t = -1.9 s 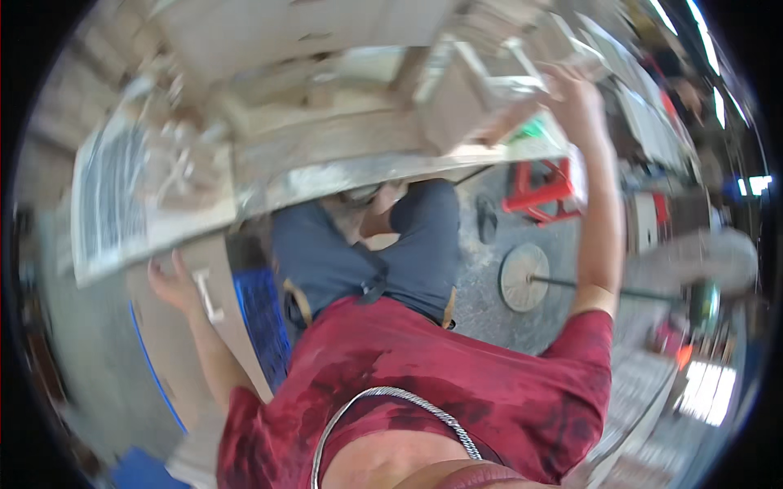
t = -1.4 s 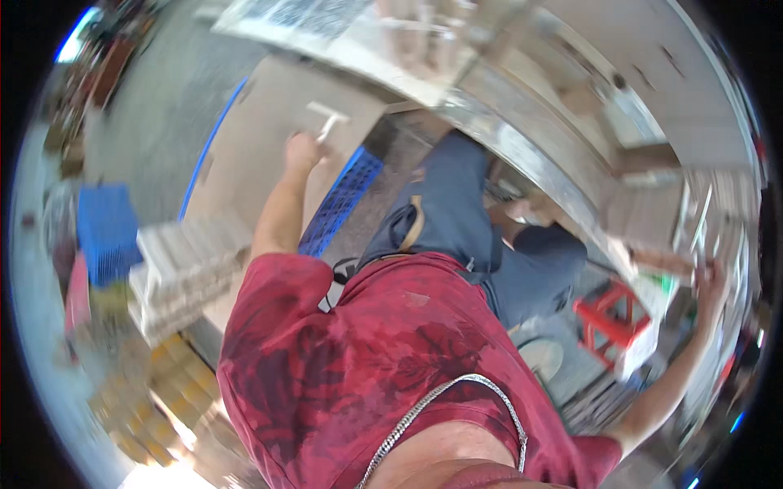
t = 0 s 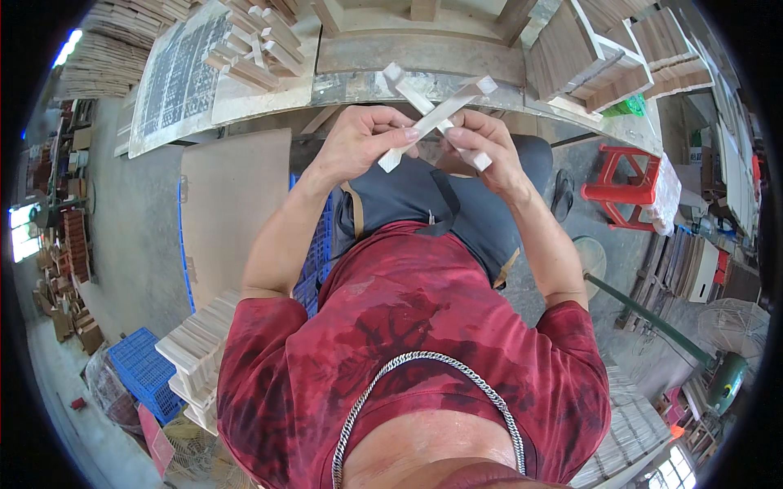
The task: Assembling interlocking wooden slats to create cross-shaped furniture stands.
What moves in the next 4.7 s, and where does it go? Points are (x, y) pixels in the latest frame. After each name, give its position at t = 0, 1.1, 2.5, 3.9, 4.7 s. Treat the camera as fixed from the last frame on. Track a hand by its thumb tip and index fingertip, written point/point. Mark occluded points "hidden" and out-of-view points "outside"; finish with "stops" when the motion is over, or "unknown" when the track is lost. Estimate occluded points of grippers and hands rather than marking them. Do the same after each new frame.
bundle of nested wooden cross stands: (254, 55) (254, 55) (254, 55) (268, 54) (273, 46)
wooden H-shaped frame: (438, 117) outside (400, 20) (241, 41) (238, 42)
wooden H-shaped frame: (426, 108) outside (442, 20) (277, 27) (294, 31)
left hand: (415, 136)/(417, 135) outside (393, 10)/(385, 23) (279, 77)/(252, 75) (290, 67)/(257, 71)
right hand: (451, 135)/(444, 136) outside (506, 23)/(504, 2) (278, 18)/(289, 18) (291, 6)/(317, 19)

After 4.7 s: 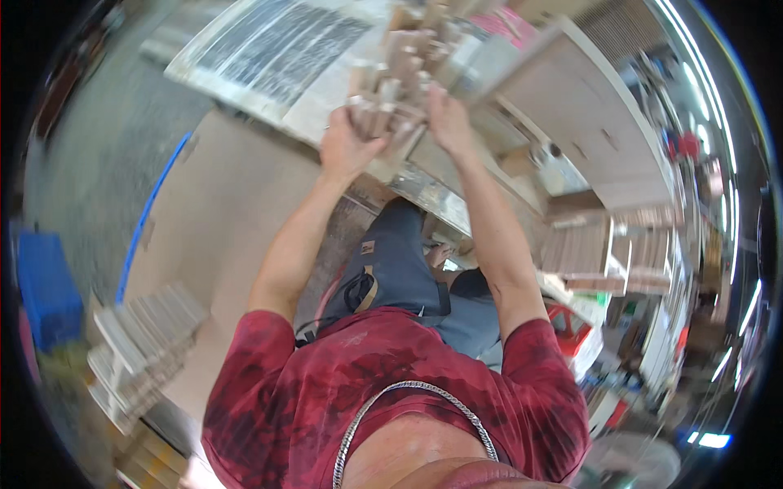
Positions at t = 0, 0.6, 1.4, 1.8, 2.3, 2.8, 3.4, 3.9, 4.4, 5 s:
bundle of nested wooden cross stands: (385, 108) (362, 108) (369, 109) stops
double stack of wooden H-frames: (141, 352) (141, 352) (141, 352) (141, 352) (141, 371) (141, 355) (200, 244) (214, 214) (195, 239) (195, 239)
wooden H-shaped frame with yellowish legs: hidden hidden hidden hidden hidden hidden hidden (189, 254) (158, 256) (430, 243)
left hand: (381, 136)/(349, 114) (353, 146)/(315, 117) (221, 326)/(222, 328) (191, 380)/(191, 372) (184, 369)/(187, 357) (192, 355)/(193, 343) (232, 264)/(235, 254) (256, 253)/(262, 254) (161, 283)/(148, 266) (420, 269)/(427, 257)
right hand: (427, 87)/(426, 108) (619, 263)/(629, 246) (619, 251)/(636, 231) (459, 237)/(452, 223) (188, 274)/(199, 269) (187, 288)/(195, 289) (255, 177)/(256, 183) (268, 159)/(265, 165) (333, 196)/(325, 190) (632, 296)/(641, 281)

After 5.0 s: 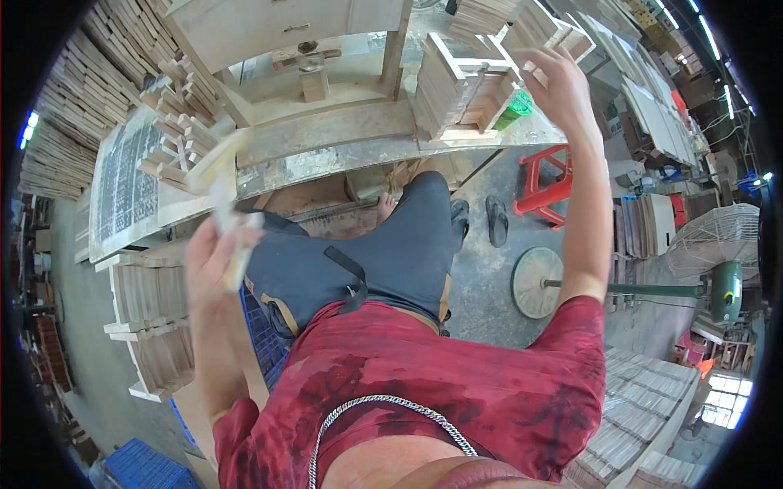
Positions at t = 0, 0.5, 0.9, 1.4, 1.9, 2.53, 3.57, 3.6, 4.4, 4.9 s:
bundle of nested wooden cross stands: (181, 153) (181, 153) (181, 153) (181, 153) (181, 153) (181, 153) (181, 153) (181, 153) (200, 150) (203, 154)
wooden H-shaped frame with yellowish legs: (226, 208) (294, 157) (279, 176) (309, 172) (311, 153) (307, 72) (256, 123) (251, 124) (170, 134) (182, 138)
wooden H-shaped frame: (544, 43) (487, 27) (347, 151) (300, 166) (304, 146) (329, 67) (254, 116) (241, 114) (166, 138) (176, 143)
left hand: (231, 231)/(243, 218) (289, 179)/(303, 183) (275, 200)/(284, 195) (297, 182)/(310, 192) (298, 163)/(308, 175) (300, 82)/(292, 86) (214, 138)/(232, 143) (206, 141)/(226, 145) (210, 177)/(182, 180) (211, 178)/(185, 181)
right hand: (527, 73)/(520, 51) (505, 56)/(509, 46) (383, 184)/(382, 181) (332, 182)/(331, 189) (336, 154)/(328, 170) (353, 54)/(344, 65) (317, 119)/(296, 106) (305, 118)/(290, 101) (175, 107)/(181, 100) (187, 113)/(194, 112)

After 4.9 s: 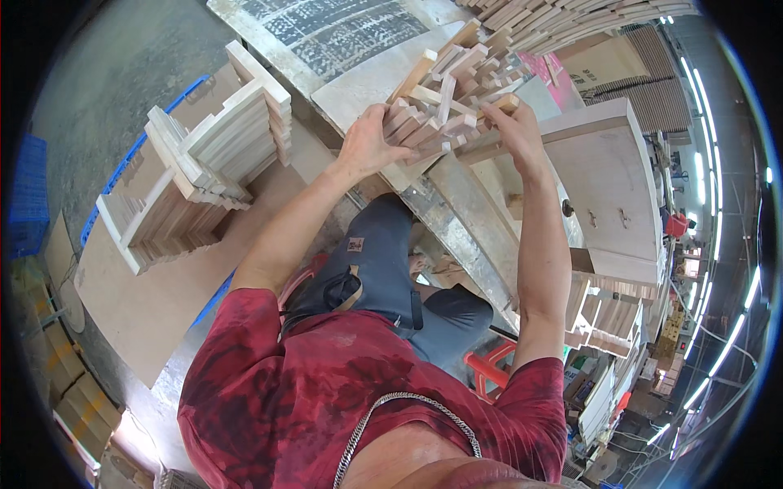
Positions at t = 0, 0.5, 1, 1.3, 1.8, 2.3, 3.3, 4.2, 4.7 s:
bundle of nested wooden cross stands: (425, 120) (430, 117) (428, 116) (428, 113) (404, 108) outside (466, 12) (468, 21) (469, 35)
wooden H-shaped frame with yellowish legs: (450, 103) (448, 106) (441, 112) (447, 106) (410, 102) hidden hidden hidden hidden
wooden H-shaped frame: (445, 100) (444, 101) (438, 108) (442, 104) (412, 107) hidden hidden hidden hidden
left hand: (414, 153)/(390, 112) (417, 152)/(392, 108) (429, 153)/(392, 107) (420, 150)/(391, 104) (397, 151)/(371, 109) outside outside outside (457, 6)/outside
right hand: (484, 107)/(483, 110) (496, 91)/(499, 103) (489, 98)/(491, 113) (441, 116)/(444, 122) (453, 178)/(466, 161) (454, 83)/(493, 90) (451, 87)/(487, 87) stops

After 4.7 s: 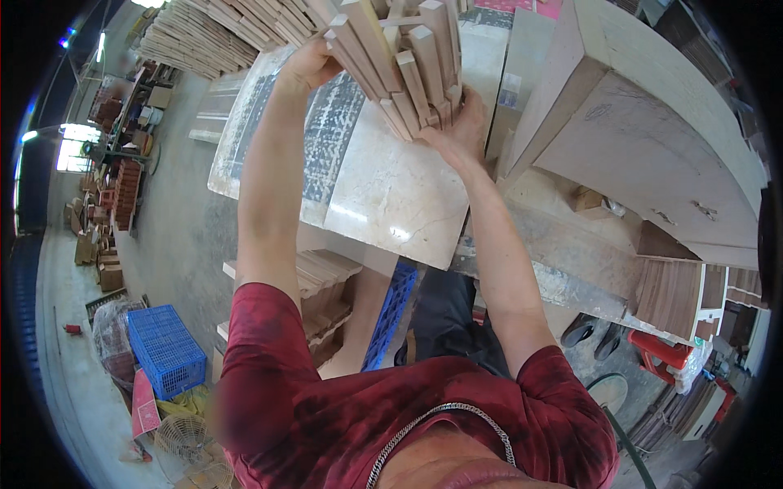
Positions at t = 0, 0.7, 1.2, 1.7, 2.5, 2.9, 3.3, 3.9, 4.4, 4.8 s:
wooden H-shaped frame: hidden hidden hidden hidden (251, 324) (249, 302) (383, 437) (548, 414) (565, 409) (594, 342)
wooden H-shaped frame: hidden hidden hidden hidden (714, 317) (703, 360) (539, 443) (548, 423) (564, 419) (593, 342)
left hand: (347, 43)/(353, 23) (314, 23)/(358, 18) (324, 50)/(355, 33) (303, 80)/(335, 79) (258, 332)/(234, 329) (253, 308)/(237, 302) (381, 417)/(377, 402) (524, 339)/(524, 332) (547, 320)/(545, 317) (547, 267)/(554, 266)
right hand: (424, 126)/(462, 87) (418, 124)/(465, 82) (414, 76)/(461, 41) (399, 125)/(439, 99) (714, 296)/(717, 280) (702, 326)/(713, 312) (548, 347)/(544, 334) (547, 343)/(547, 337) (563, 332)/(559, 328) (606, 266)/(589, 262)

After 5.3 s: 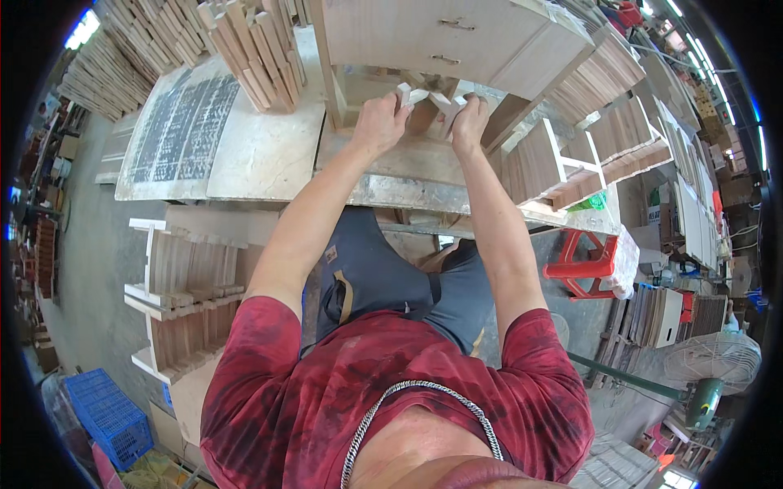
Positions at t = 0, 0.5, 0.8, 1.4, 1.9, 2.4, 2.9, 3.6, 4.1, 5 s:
wooden H-shaped frame: (420, 98) (417, 96) (373, 145) (271, 140) (287, 138) stops
wooden H-shaped frame: (443, 104) (436, 101) (393, 142) (280, 135) (290, 141) stops
wooden H-shaped frame: hidden hidden hidden (140, 330) (123, 258) (263, 148) (370, 135) (454, 195) (415, 187) (427, 94)
wooden H-shaped frame: hidden hidden hidden hidden (566, 158) (576, 160) (586, 136) (446, 192) (410, 183) (457, 102)
left hand: (410, 107)/(398, 106) (404, 100)/(394, 97) (353, 131)/(353, 144) (148, 301)/(131, 301) (128, 272)/(123, 278) (271, 189)/(272, 172) (372, 153)/(367, 142) (431, 207)/(428, 205) (401, 197)/(400, 206) (421, 101)/(408, 102)
right hand: (471, 96)/(461, 95) (468, 90)/(448, 93) (460, 167)/(433, 136) (300, 143)/(307, 133) (552, 167)/(557, 148) (594, 172)/(595, 163) (591, 175)/(595, 170) (459, 220)/(453, 217) (433, 199)/(426, 210) (479, 90)/(466, 94)

